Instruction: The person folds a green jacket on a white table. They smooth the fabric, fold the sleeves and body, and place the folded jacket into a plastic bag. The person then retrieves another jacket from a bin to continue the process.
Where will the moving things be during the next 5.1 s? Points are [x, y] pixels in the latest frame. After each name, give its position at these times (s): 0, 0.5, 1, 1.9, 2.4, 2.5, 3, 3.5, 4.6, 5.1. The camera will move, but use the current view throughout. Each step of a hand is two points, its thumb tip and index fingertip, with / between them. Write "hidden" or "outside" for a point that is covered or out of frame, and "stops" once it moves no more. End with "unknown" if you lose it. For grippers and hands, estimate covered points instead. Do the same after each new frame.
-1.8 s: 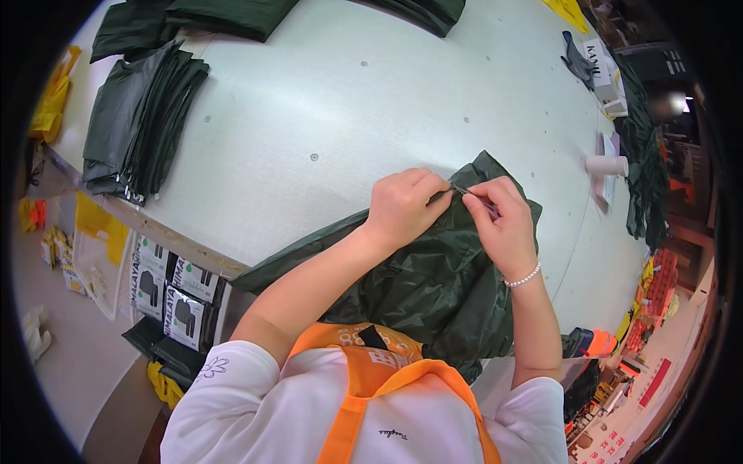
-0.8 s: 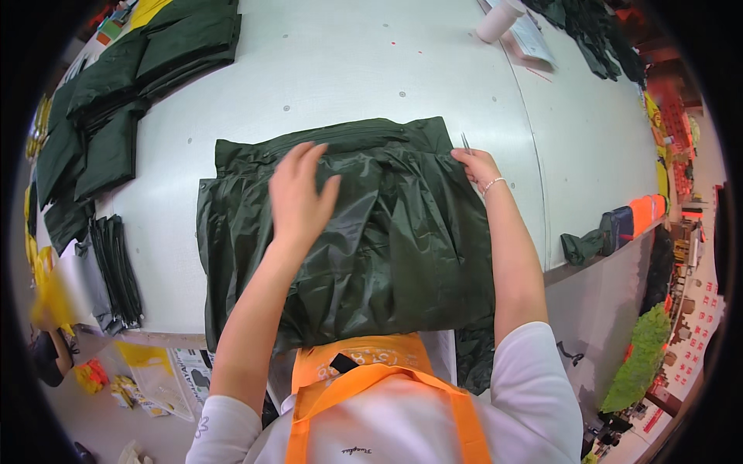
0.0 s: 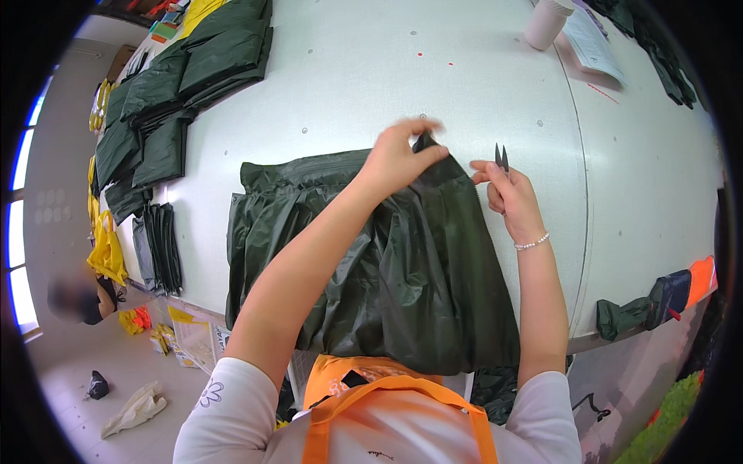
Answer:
dark green rain jacket: [377, 261] [377, 261] [338, 277] [370, 452] [244, 431] [262, 345] [350, 221] [350, 180] [293, 227] [315, 221]
pink-handled thread snips: [502, 164] [598, 228] [597, 247] [597, 247] [597, 247] [597, 247] [597, 247] hidden hidden [244, 359]
left hand: [440, 149]/[433, 134] [353, 250]/[349, 236] [386, 254]/[396, 240] [329, 463]/[316, 443] [72, 418]/[68, 393] unknown
right hand: [489, 163]/[475, 170] [593, 235]/[605, 227] [452, 261]/[450, 252] outside unknown

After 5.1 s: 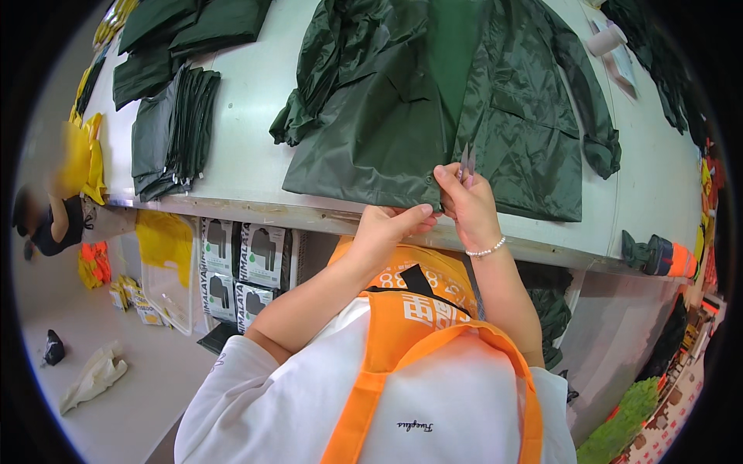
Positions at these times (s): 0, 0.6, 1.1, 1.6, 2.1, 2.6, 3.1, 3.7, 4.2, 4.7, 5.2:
dark green rain jacket: [447, 99] [454, 92] [451, 93] [444, 87] [472, 88] [477, 84] [486, 72] [475, 76] [469, 77] stops
pink-handled thread snips: [467, 168] [483, 192] [475, 174] [493, 190] [427, 109] [465, 81] [484, 109] [518, 118] [491, 141] [458, 141] [434, 146]
left hand: [425, 205]/[428, 198] [447, 191]/[448, 191] [464, 199]/[463, 199] [302, 133]/[285, 119] [380, 173]/[380, 141] [436, 155]/[431, 121] [406, 174]/[402, 172] [341, 111]/[341, 97] [388, 133]/[381, 119] [394, 158]/[384, 151] [398, 166]/[388, 155]
right hand: [441, 168]/[440, 178] [466, 201]/[480, 189] [474, 180]/[487, 152] [488, 192]/[495, 177] [416, 135]/[422, 130] [459, 85]/[463, 92] [457, 113]/[466, 123] [478, 133]/[496, 134] [462, 150]/[477, 147] [451, 163]/[460, 151] [432, 166]/[451, 164]

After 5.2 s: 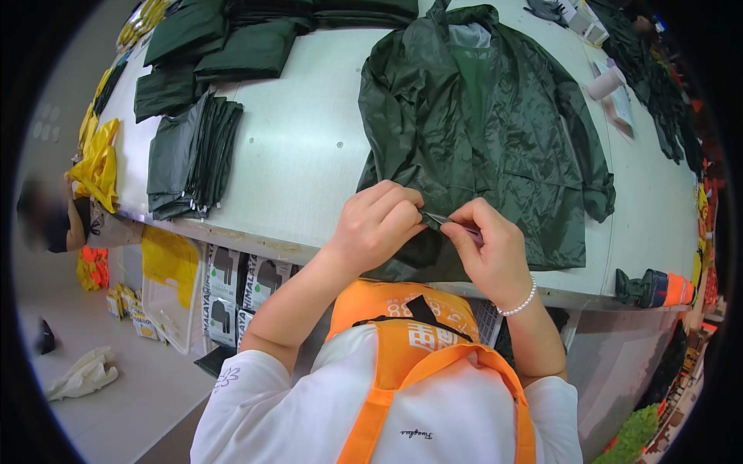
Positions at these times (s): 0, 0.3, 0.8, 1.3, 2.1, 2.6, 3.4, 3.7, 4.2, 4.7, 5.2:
dark green rain jacket: [476, 139] [480, 154] [481, 171] [487, 174] [515, 174] [522, 175] [529, 175] [520, 169] stops
pink-handled thread snips: [455, 226] [469, 229] [521, 261] [541, 264] [567, 219] [568, 229] [582, 220] [591, 219] [582, 216] stops
left hand: [416, 224]/[410, 217] [336, 217]/[332, 212] [459, 255]/[462, 223] [457, 257]/[456, 216] [536, 232]/[531, 225] [556, 217]/[552, 216] [567, 213]/[559, 209] [564, 195]/[560, 197] stops
right hand: [446, 227]/[462, 226] [454, 234]/[467, 228] [522, 263]/[521, 253] [540, 263]/[539, 258] [553, 222]/[550, 220] [565, 226]/[570, 216] [574, 211]/[574, 212] [586, 224]/[593, 215] [580, 218]/[585, 217] stops

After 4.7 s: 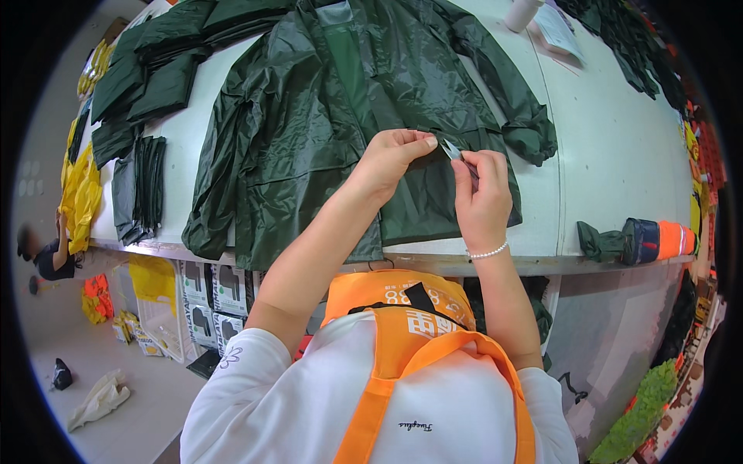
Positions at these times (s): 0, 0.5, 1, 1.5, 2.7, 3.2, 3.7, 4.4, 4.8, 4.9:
dark green rain jacket: [365, 128] [365, 129] [381, 131] [394, 128] [382, 130] [378, 126] [375, 123] [374, 130] [363, 135] [363, 138]
pink-handled thread snips: [461, 159] [459, 160] [483, 169] [576, 161] [544, 138] hidden hidden [562, 204] [513, 211] [543, 213]
left hand: [432, 140]/[435, 142] [435, 141]/[435, 143] [419, 165]/[417, 168] [364, 250]/[366, 247] [428, 146]/[438, 135] [478, 204]/[472, 143] [485, 188]/[472, 181] [430, 156]/[429, 159] [431, 150]/[427, 154] [432, 162]/[428, 148]
right hand: [455, 162]/[466, 158] [453, 163]/[464, 159] [465, 168]/[476, 164] [555, 155]/[567, 157] [484, 152]/[494, 131] [492, 140]/[510, 146] [507, 148]/[514, 143] [532, 182]/[546, 193] [484, 208]/[500, 197] [516, 207]/[524, 199]

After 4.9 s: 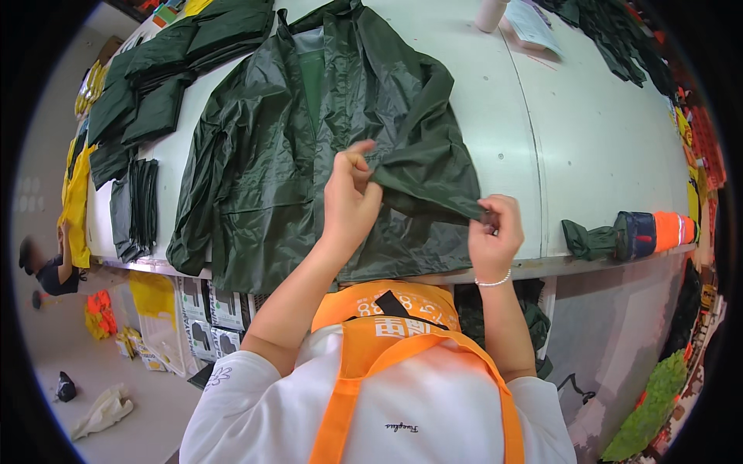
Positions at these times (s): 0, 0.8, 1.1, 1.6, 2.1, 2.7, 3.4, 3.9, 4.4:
dark green rain jacket: [325, 157] [323, 156] [322, 155] [323, 155] [337, 154] [330, 182] [318, 170] [295, 183] [329, 181]
pink-handled thread snips: [489, 218] [472, 218] [463, 216] [466, 219] [512, 171] [546, 185] [573, 198] stops
left hand: [380, 176]/[373, 163] [422, 205]/[424, 204] [425, 207]/[427, 206] [426, 214]/[428, 210] [459, 245]/[467, 236] [269, 290]/[273, 294] [301, 263]/[304, 257] [264, 260]/[269, 256] [333, 255]/[337, 260]
right hand: [475, 213]/[479, 205] [465, 224]/[470, 211] [452, 218]/[458, 209] [454, 222]/[460, 213] [507, 176]/[512, 171] [562, 167]/[564, 163] [377, 221]/[382, 219] [331, 242]/[340, 253] [366, 271]/[373, 270]

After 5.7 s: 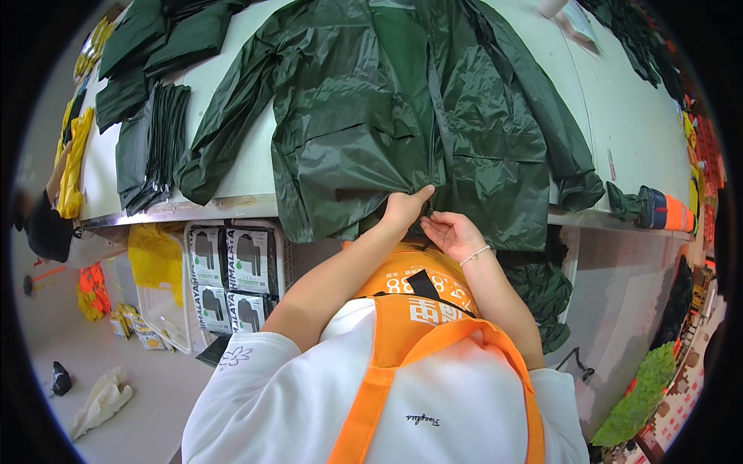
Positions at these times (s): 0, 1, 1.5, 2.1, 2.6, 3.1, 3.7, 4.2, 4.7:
dark green rain jacket: [406, 122] [406, 121] [398, 139] [391, 139] [411, 131] [413, 100] [416, 110] stops
left hand: [431, 189]/[424, 197] [423, 206]/[412, 198] [417, 257]/[407, 254] [409, 293]/[396, 289] [396, 18]/[385, 15] outside [389, 7]/[372, 11] [386, 14]/[368, 13] [368, 2]/[367, 7]
right hand: [437, 212]/[433, 214] [431, 203]/[431, 205] [437, 149]/[435, 145] [412, 14]/[419, 17] [431, 15]/[429, 17] outside outside outside/[463, 5] outside

